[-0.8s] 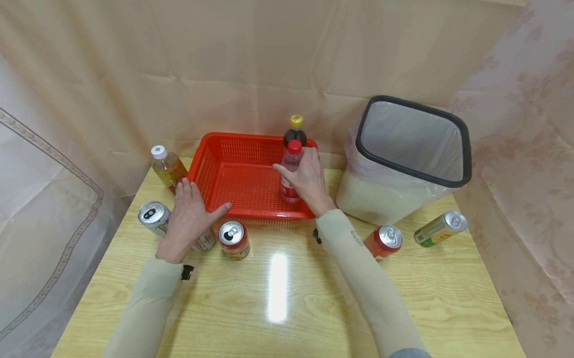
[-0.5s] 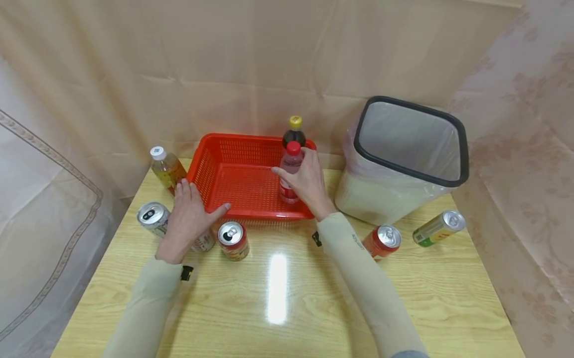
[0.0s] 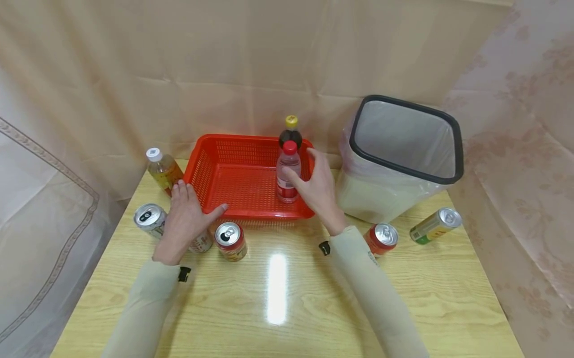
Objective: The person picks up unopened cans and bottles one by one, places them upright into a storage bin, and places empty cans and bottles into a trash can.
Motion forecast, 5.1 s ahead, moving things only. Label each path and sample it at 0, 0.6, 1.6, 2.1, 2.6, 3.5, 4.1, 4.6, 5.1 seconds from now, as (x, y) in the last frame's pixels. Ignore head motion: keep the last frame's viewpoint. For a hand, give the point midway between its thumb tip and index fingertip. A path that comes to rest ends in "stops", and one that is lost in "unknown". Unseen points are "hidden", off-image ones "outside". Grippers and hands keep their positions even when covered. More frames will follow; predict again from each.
right hand: (296, 159) (318, 180) (360, 208) (394, 219) (401, 231) (379, 231) stops

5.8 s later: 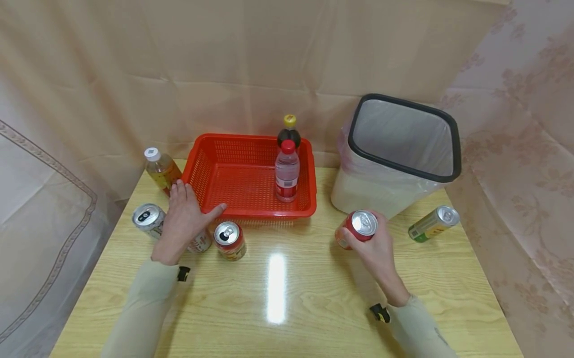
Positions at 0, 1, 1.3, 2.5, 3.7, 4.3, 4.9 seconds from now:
red soda can: (358, 229) (322, 192) (311, 186) (290, 191) (284, 193) (284, 193) (289, 195)
right hand: (354, 221) (317, 182) (306, 177) (286, 186) (284, 199) (284, 197) (294, 187)

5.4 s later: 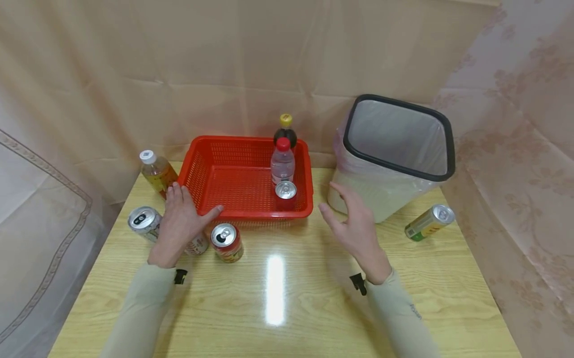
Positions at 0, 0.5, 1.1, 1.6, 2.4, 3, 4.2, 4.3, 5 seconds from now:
slim yellow and green can: (429, 223) (429, 223) (429, 223) (429, 223) (426, 223) (425, 223) (414, 235) (408, 237) (380, 235)
right hand: (327, 194) (391, 200) (467, 197) (462, 199) (441, 204) (436, 207) (421, 221) (416, 222) (385, 220)

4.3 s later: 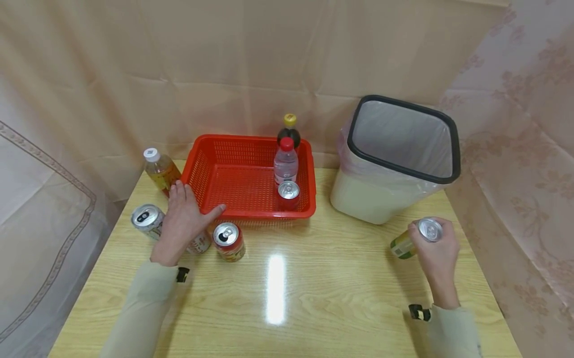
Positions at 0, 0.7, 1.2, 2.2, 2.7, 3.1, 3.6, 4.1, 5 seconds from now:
slim yellow and green can: (412, 240) (384, 236) (361, 230) (300, 198) (272, 189) (261, 186) stops
right hand: (419, 224) (388, 222) (361, 219) (298, 186) (267, 176) (253, 175) (249, 180) (250, 184) (253, 187)

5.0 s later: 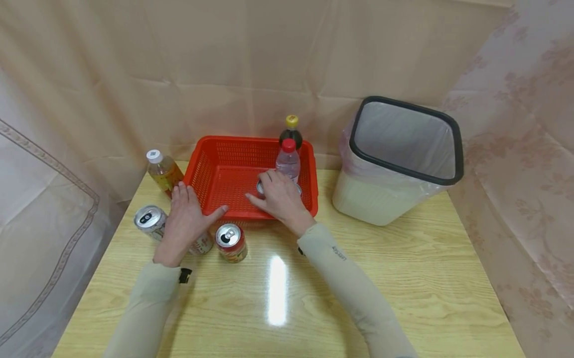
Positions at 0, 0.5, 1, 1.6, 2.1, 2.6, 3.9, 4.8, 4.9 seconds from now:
right hand: (255, 188) (265, 186) (298, 190) (306, 197) stops

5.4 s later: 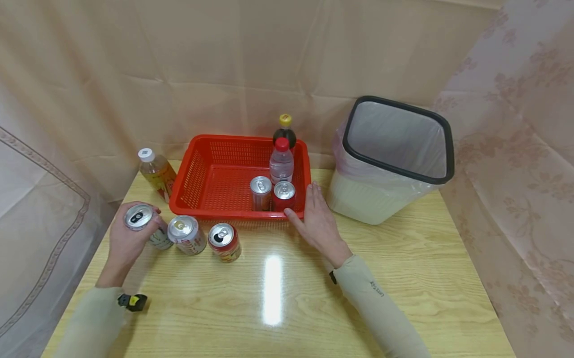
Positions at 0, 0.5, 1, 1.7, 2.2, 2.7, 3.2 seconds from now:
tall white and silver energy drink can: (150, 227) (144, 226) (129, 210) (169, 182) (206, 164) (234, 151) (245, 145)
left hand: (156, 211) (149, 209) (135, 192) (174, 163) (215, 144) (240, 126) (251, 122)

